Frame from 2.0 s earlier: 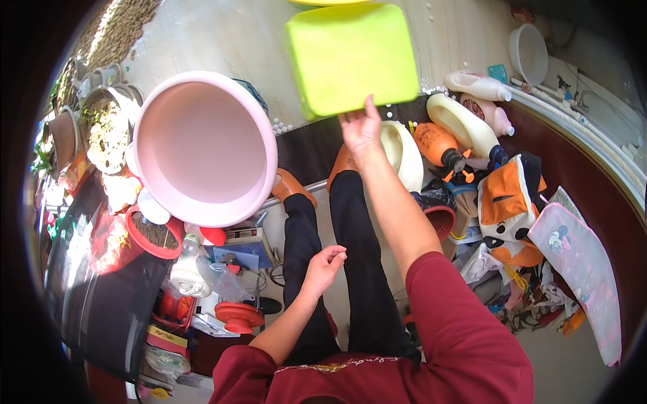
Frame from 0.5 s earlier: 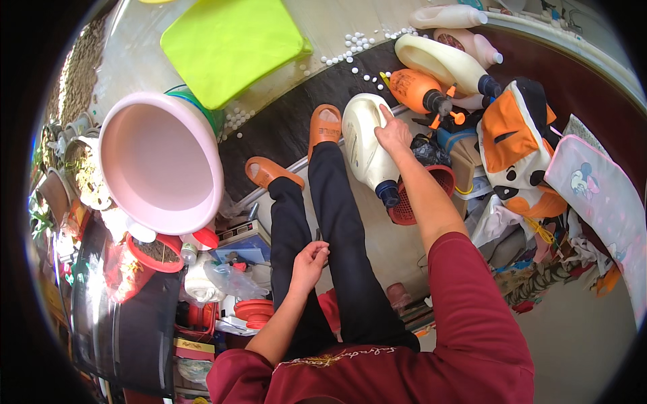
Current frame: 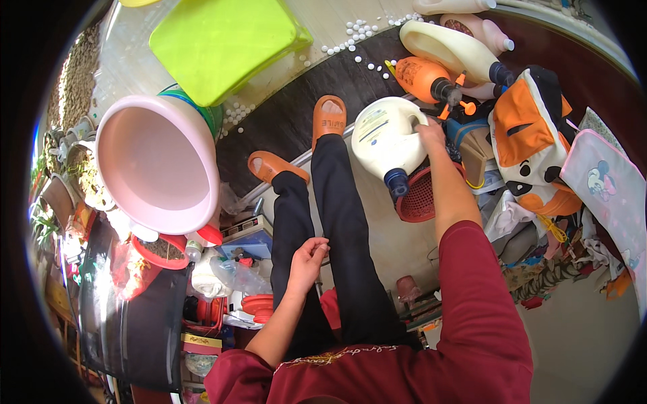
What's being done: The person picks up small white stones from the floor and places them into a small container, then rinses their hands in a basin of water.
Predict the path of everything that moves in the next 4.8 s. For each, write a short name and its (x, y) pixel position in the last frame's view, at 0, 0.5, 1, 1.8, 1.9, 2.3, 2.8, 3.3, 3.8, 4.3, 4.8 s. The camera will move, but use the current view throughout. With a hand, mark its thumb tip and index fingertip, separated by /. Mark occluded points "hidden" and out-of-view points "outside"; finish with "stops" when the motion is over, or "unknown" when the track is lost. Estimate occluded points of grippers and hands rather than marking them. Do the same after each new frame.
white detergent jug with dark blue cap: (388, 139) (399, 132) stops
large cream detergent jug: (452, 53) (452, 53) (452, 53) (452, 53) (452, 53) (452, 53) (450, 47) (455, 56) (435, 19) (447, 28) (454, 46)
left hand: (325, 246)/(328, 242) (291, 331)/(282, 316) (300, 378)/(300, 374) (320, 331)/(320, 332) (314, 310)/(316, 312) (270, 102)/(256, 80) (272, 57)/(287, 5) (276, 50)/(290, 4) unknown
right hand: (419, 127)/(429, 118) (378, 292)/(384, 274) (398, 358)/(399, 352) (364, 312)/(372, 312) (354, 285)/(359, 283) (434, 109)/(439, 84) (456, 51)/(444, 27) (457, 45)/(442, 25) (459, 16)/outside (460, 14)/outside (433, 52)/(424, 31)

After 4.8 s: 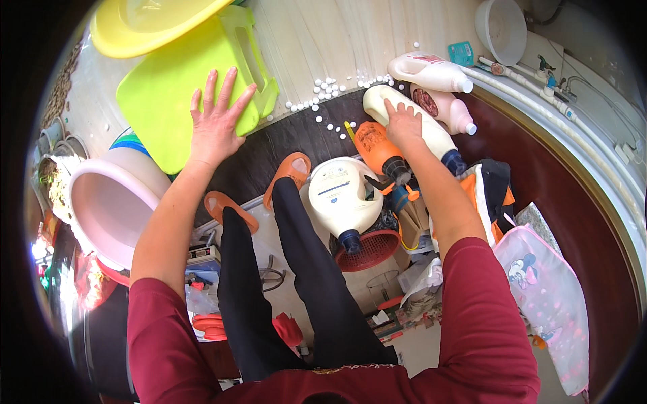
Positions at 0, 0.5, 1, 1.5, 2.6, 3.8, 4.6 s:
left hand: (238, 132)/(255, 85) (242, 132)/(254, 87) (222, 133)/(243, 91) (212, 134)/(235, 96) (461, 36)/(462, 36) outside outside
right hand: (392, 126)/(389, 102) (282, 117)/(279, 119) (256, 109)/(256, 108) (315, 164)/(310, 166) (416, 67)/(412, 68) outside outside

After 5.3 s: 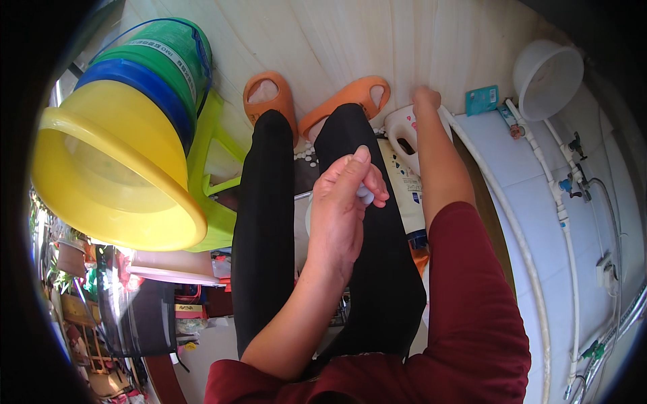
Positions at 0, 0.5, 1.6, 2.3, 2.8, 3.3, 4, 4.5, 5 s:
white bottle with red label: (406, 136) (406, 136) (450, 120) (460, 112) (479, 135) stops
handful of small white stones: (365, 194) (348, 165) (375, 192) (355, 200) (375, 245) (364, 242) stops
left hand: (359, 148)/(369, 186) (334, 137)/(352, 142) (370, 136)/(376, 180) (345, 160)/(356, 190) (377, 217)/(375, 240) (367, 216)/(364, 237) (367, 216)/(367, 236) unknown
right hand: (419, 90)/(420, 91) (399, 165)/(408, 152) (484, 138)/(473, 141) (497, 127)/(490, 127) (405, 135)/(403, 134) (392, 127)/(397, 125) (382, 129)/(384, 121) (380, 128)/(382, 123) (366, 138)/(363, 137)

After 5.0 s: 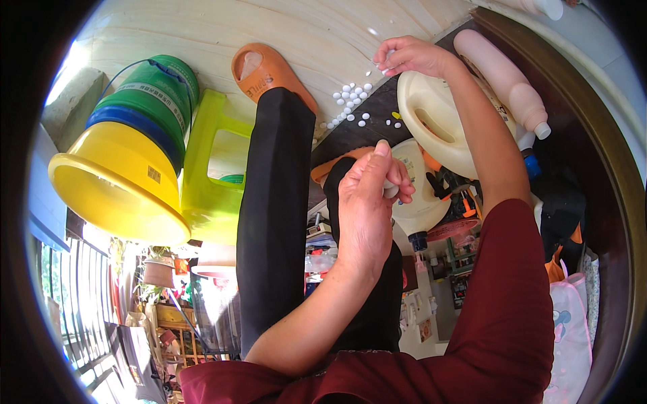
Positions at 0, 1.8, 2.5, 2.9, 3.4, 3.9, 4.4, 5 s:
handful of small white stones: (390, 190) (390, 191) (389, 188) (367, 183) (317, 169) (359, 185) (411, 230) (416, 236)
left hand: (380, 145)/(393, 181) (380, 145)/(392, 184) (378, 141)/(391, 181) (350, 134)/(369, 174) (289, 123)/(312, 159) (344, 144)/(371, 173) (417, 196)/(426, 218) (439, 230)/(440, 242)
right hand: (384, 60)/(382, 62) (388, 61)/(394, 63) (372, 68)/(374, 68) (282, 39)/(282, 36) (291, 35)/(292, 27) (340, 224)/(354, 212) (393, 145)/(384, 147) (387, 122)/(387, 119)

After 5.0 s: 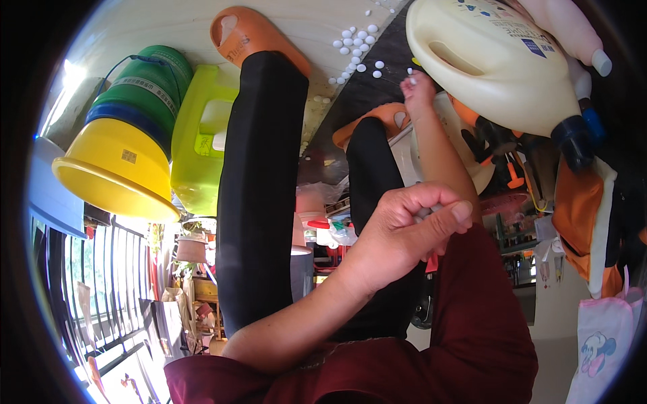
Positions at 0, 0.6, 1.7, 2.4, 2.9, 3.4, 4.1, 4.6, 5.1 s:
handful of small white stones: (425, 213) (432, 205) (415, 180) (379, 149) (436, 226) (412, 203) (401, 201) (397, 200) (349, 145)
left hand: (462, 205)/(465, 224) (466, 198)/(469, 215) (417, 134)/(433, 153) (363, 90)/(401, 129) (470, 210)/(476, 230) (446, 178)/(461, 211) (435, 172)/(452, 206) (427, 161)/(448, 199) (313, 83)/(373, 109)
right hand: (414, 74)/(414, 71) (375, 62)/(384, 68) (374, 65)/(380, 65) (352, 251)/(354, 236) (358, 77)/(370, 73) (342, 66)/(357, 61) (333, 63)/(346, 64) (340, 74)/(349, 71) (425, 55)/(394, 78)

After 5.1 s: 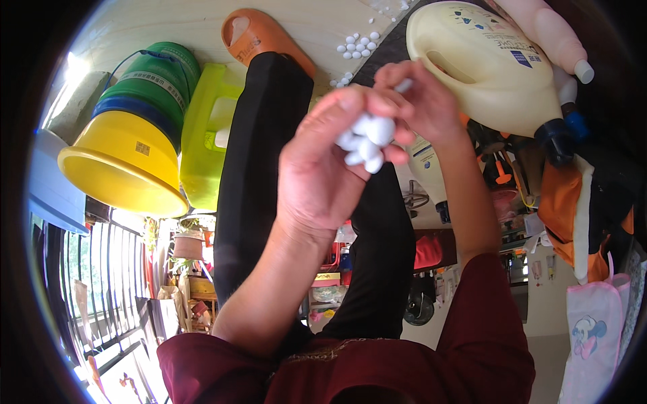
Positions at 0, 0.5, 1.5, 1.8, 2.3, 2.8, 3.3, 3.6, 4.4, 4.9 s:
handful of small white stones: (365, 140) (366, 148) (399, 192) (396, 191) (389, 191) (392, 193) (357, 155) (307, 123) (328, 148) (384, 191)
few small white stones: hidden hidden (352, 53) (352, 53) (352, 52) (358, 56) (373, 65) (423, 170) hidden hidden
left hand: (339, 91)/(384, 113) (340, 98)/(382, 114) (403, 139)/(436, 177) (405, 139)/(437, 178) (399, 136)/(434, 176) (406, 137)/(438, 179) (334, 93)/(389, 124) (266, 76)/(314, 76) (300, 94)/(359, 103) (383, 136)/(433, 169)
right hand: (422, 66)/(395, 85) (396, 250)/(387, 236) (348, 62)/(363, 44) (341, 60)/(365, 43) (333, 52)/(364, 43) (348, 56)/(357, 51) (374, 69)/(378, 62) (417, 188)/(430, 151) (441, 221)/(448, 212) (341, 55)/(360, 42)

